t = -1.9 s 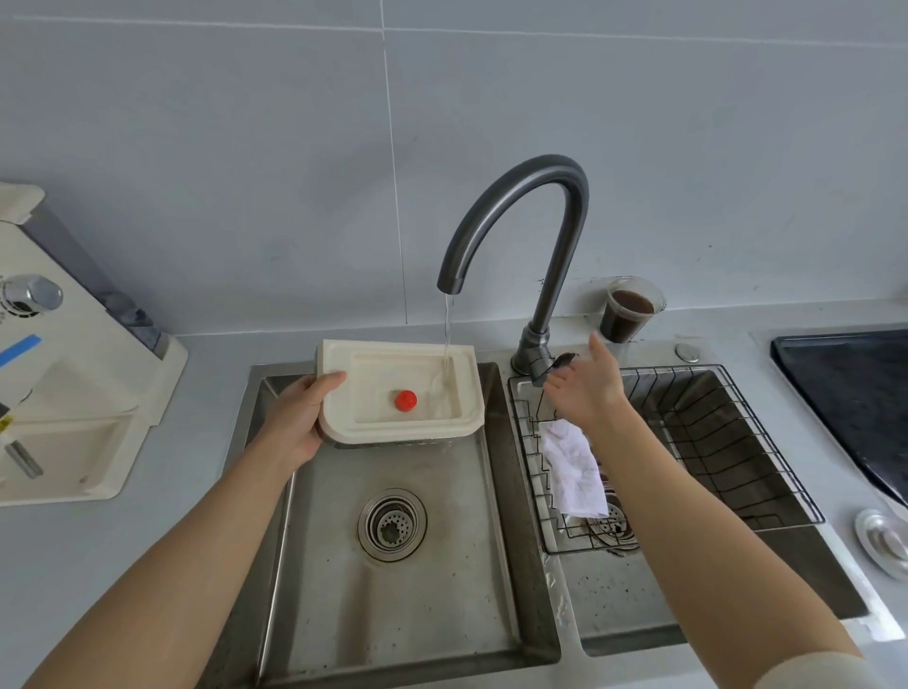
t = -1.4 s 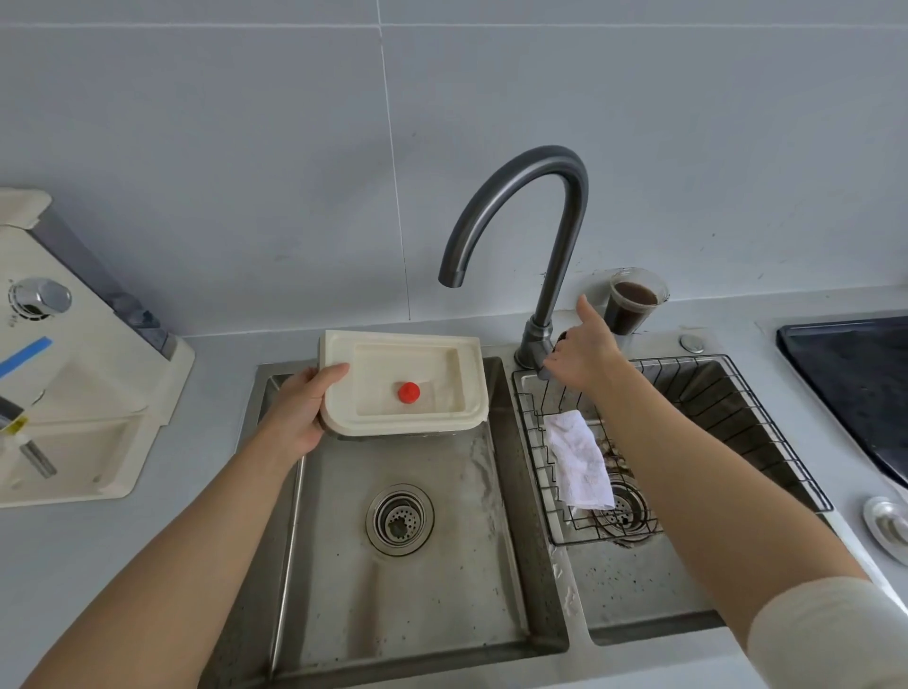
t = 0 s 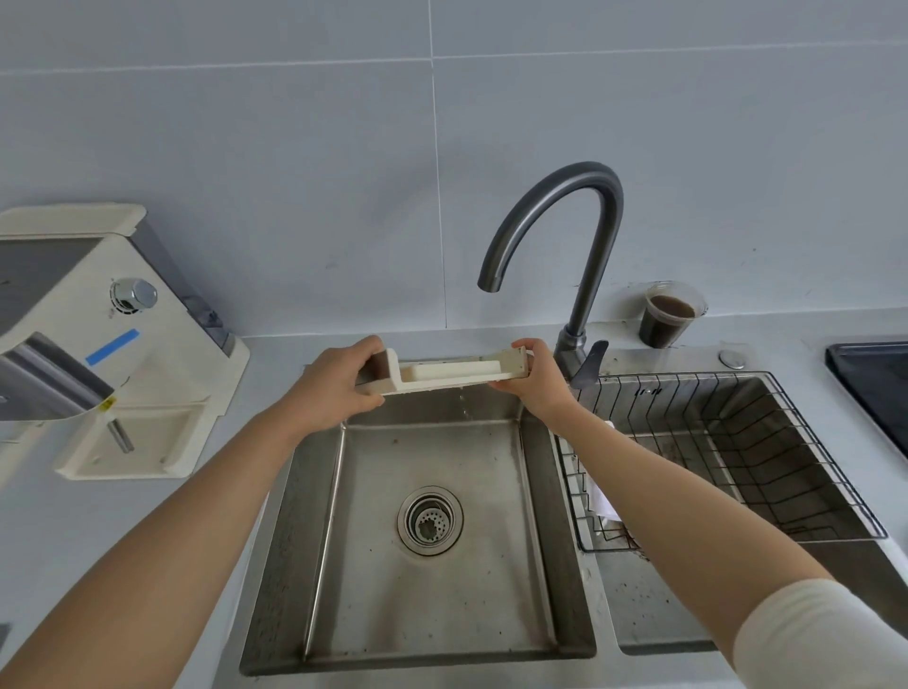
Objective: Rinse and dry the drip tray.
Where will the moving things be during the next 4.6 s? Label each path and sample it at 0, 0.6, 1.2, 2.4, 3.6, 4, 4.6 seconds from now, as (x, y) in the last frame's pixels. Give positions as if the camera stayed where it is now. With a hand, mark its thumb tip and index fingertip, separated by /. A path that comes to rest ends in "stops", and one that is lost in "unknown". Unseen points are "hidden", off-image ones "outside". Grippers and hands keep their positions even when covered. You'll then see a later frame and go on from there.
cream drip tray with red float: (445, 372) (449, 373) (445, 400) (455, 432) (444, 408) (437, 393) (433, 370)
white cloth: (602, 494) (602, 494) (602, 494) (605, 464) (527, 366) (510, 357) (469, 404)
left hand: (381, 398)/(381, 372) (395, 406)/(388, 374) (399, 373)/(402, 367) (376, 394)/(413, 398) (349, 378)/(390, 379) (340, 371)/(380, 367) (354, 356)/(384, 355)
right hand: (489, 383)/(512, 346) (495, 384)/(515, 346) (498, 376)/(500, 373) (597, 474)/(617, 475) (508, 346)/(514, 317) (497, 361)/(507, 324) (460, 397)/(470, 369)

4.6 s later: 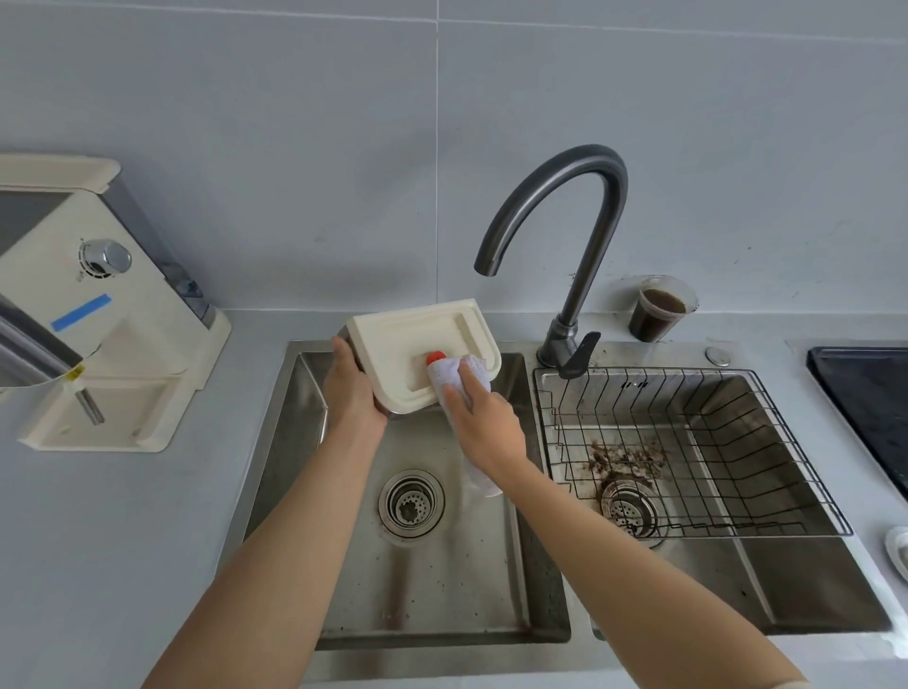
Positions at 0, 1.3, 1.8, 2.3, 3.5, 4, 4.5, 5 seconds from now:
cream drip tray with red float: (423, 354) (429, 359) (447, 387) (439, 383) (413, 383) (421, 368) (390, 355) (386, 359)
white cloth: (461, 391) (426, 371) (419, 347) (424, 355) (485, 401) (442, 399) (439, 374) (401, 331)
left hand: (341, 335)/(373, 335) (336, 330)/(372, 339) (362, 338)/(395, 353) (354, 342)/(383, 357) (338, 334)/(364, 364) (353, 327)/(383, 348) (339, 327)/(363, 332) (370, 325)/(396, 329)
right hand: (449, 382)/(460, 354) (435, 395)/(420, 375) (426, 370)/(406, 340) (449, 387)/(418, 366) (461, 357)/(462, 377) (416, 350)/(411, 353) (429, 332)/(432, 358) (378, 344)/(389, 313)

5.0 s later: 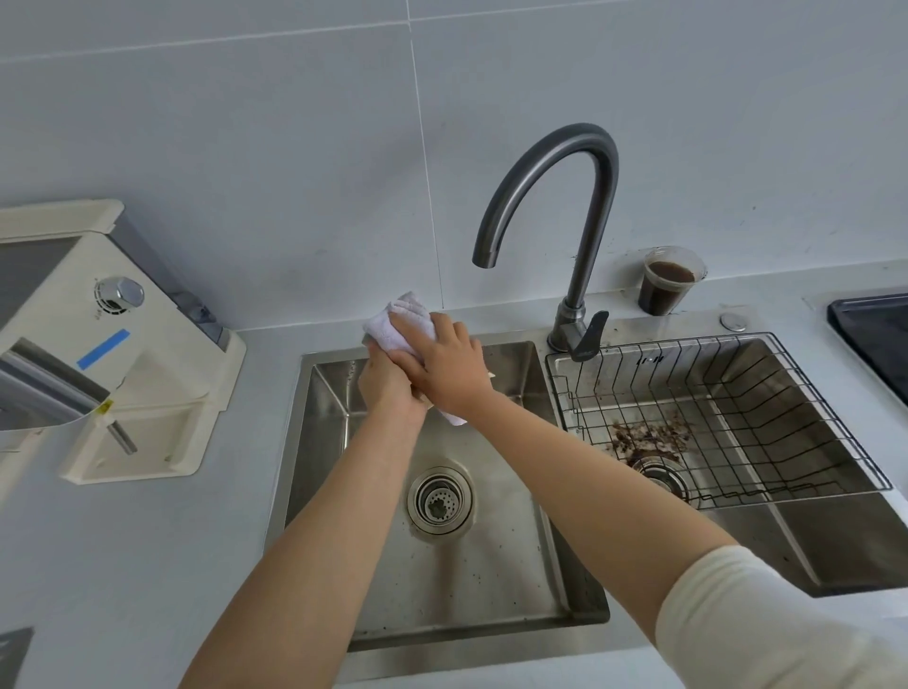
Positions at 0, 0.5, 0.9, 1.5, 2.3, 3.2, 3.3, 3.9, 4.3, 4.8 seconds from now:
cream drip tray with red float: (397, 361) (394, 366) (394, 352) (385, 378) (356, 383) (413, 394) (418, 394) (433, 386) (463, 411) (461, 423)
white cloth: (407, 332) (419, 340) (428, 333) (457, 335) (454, 370) (502, 371) (509, 374) (576, 395) (632, 435) (616, 451)
left hand: (378, 330)/(403, 332) (357, 349)/(370, 334) (356, 366)/(363, 351) (334, 405)/(349, 393) (280, 394)/(311, 367) (347, 367)/(365, 375) (352, 364)/(375, 373) (363, 365)/(387, 363) (391, 390)/(416, 390) (393, 399)/(409, 405)
right hand: (387, 348)/(395, 317) (409, 340)/(409, 307) (422, 331)/(424, 295) (453, 314)/(462, 287) (444, 328)/(431, 341) (492, 321)/(477, 349) (497, 324)/(487, 357) (576, 354)/(557, 372) (604, 425)/(629, 388) (592, 452)/(615, 408)

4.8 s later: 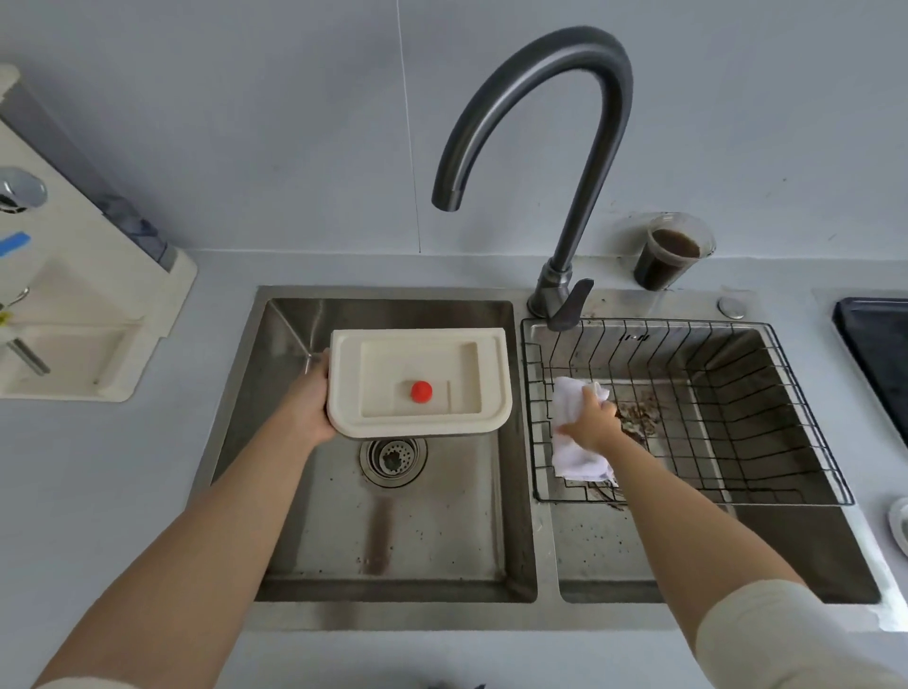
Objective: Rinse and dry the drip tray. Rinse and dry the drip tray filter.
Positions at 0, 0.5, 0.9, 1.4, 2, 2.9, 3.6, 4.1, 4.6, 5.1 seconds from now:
cream drip tray with red float: (418, 382) (394, 386) (312, 417) (91, 527) (17, 581) (16, 565) stops
perforated metal drip tray filter: outside outside outside outside outside outside outside outside outside (14, 513)
left hand: (345, 348)/(365, 356) (311, 362)/(338, 368) (196, 400)/(235, 411) outside outside outside outside outside outside outside
right hand: (554, 427)/(587, 384) (451, 456)/(453, 340) (370, 484)/(373, 376) (138, 590)/(170, 482) (24, 667)/(134, 538) outside outside outside outside outside

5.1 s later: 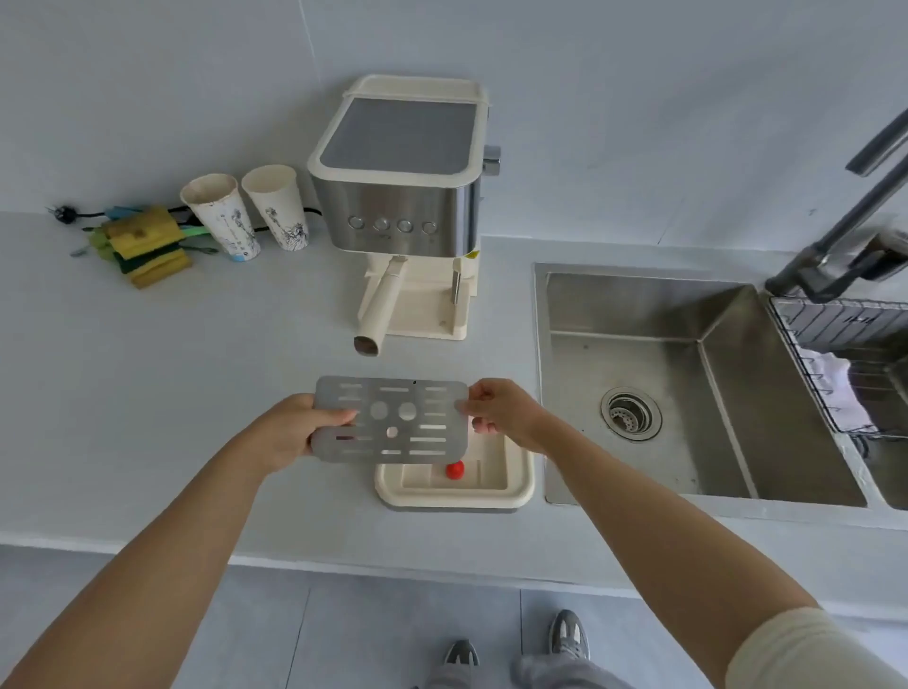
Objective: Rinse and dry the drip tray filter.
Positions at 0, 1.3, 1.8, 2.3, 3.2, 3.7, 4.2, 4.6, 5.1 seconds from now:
dark faucet lever handle: (843, 281) (847, 272) (845, 276) (842, 280) (820, 288) (816, 288) (811, 293) (816, 291) (819, 291)
perforated metal drip tray filter: (390, 420) (700, 305) (705, 307) (706, 311) (717, 321) (719, 311) (694, 286) (696, 280) (739, 284)
left hand: (355, 415)/(363, 409) (690, 288)/(697, 280) (696, 288)/(702, 282) (698, 292)/(701, 286) (708, 298)/(707, 295) (707, 291)/(712, 285) (683, 271)/(690, 264) (682, 267)/(695, 258) (720, 272)/(733, 262)
right hand: (460, 410)/(470, 409) (865, 230)/(834, 243) unknown

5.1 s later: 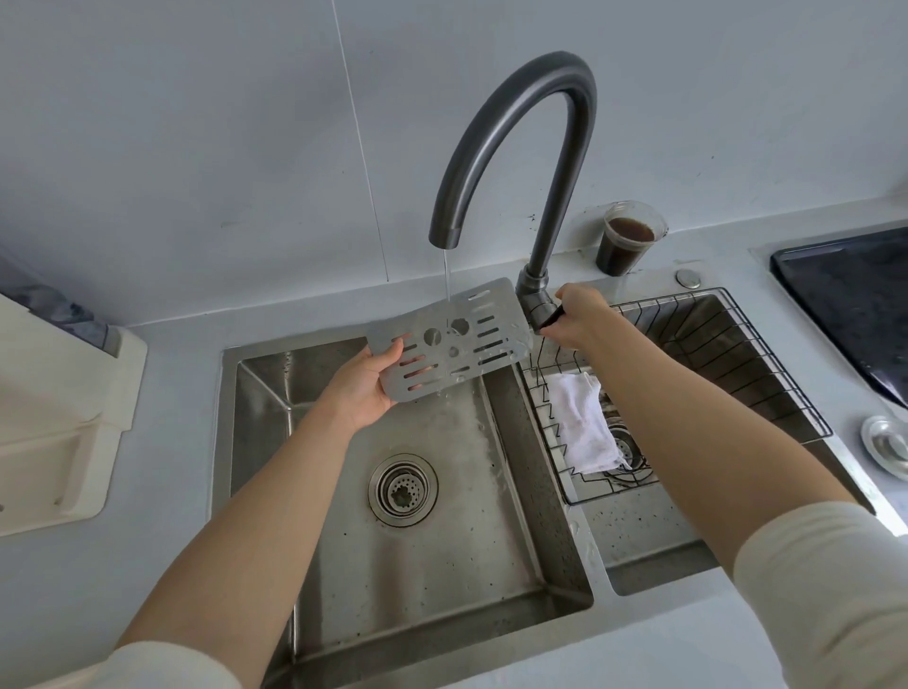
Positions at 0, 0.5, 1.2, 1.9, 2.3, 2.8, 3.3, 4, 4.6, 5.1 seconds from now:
white cloth: (583, 422) (583, 422) (583, 422) (583, 422) (583, 422) (581, 422) (577, 418) (461, 401) (379, 389) (367, 398)
perforated metal drip tray filter: (450, 340) (484, 332) (467, 355) (407, 372) (392, 385) (382, 416) (398, 418) (413, 411) (429, 389) (427, 384)
left hand: (406, 345)/(414, 332) (441, 336)/(447, 324) (423, 355)/(430, 343) (363, 374)/(372, 360) (352, 386)/(358, 373) (357, 399)/(367, 391) (364, 395)/(378, 399) (354, 362)/(397, 388) (365, 349)/(396, 369) (328, 362)/(367, 375)
right hand: (547, 300)/(544, 294) (555, 306)/(552, 300) (547, 298)/(541, 297) (542, 274)/(557, 293) (583, 310)/(577, 333) (563, 410)/(601, 398) (564, 406)/(580, 400) (444, 348)/(454, 358) (341, 363)/(400, 326) (359, 365)/(388, 365)

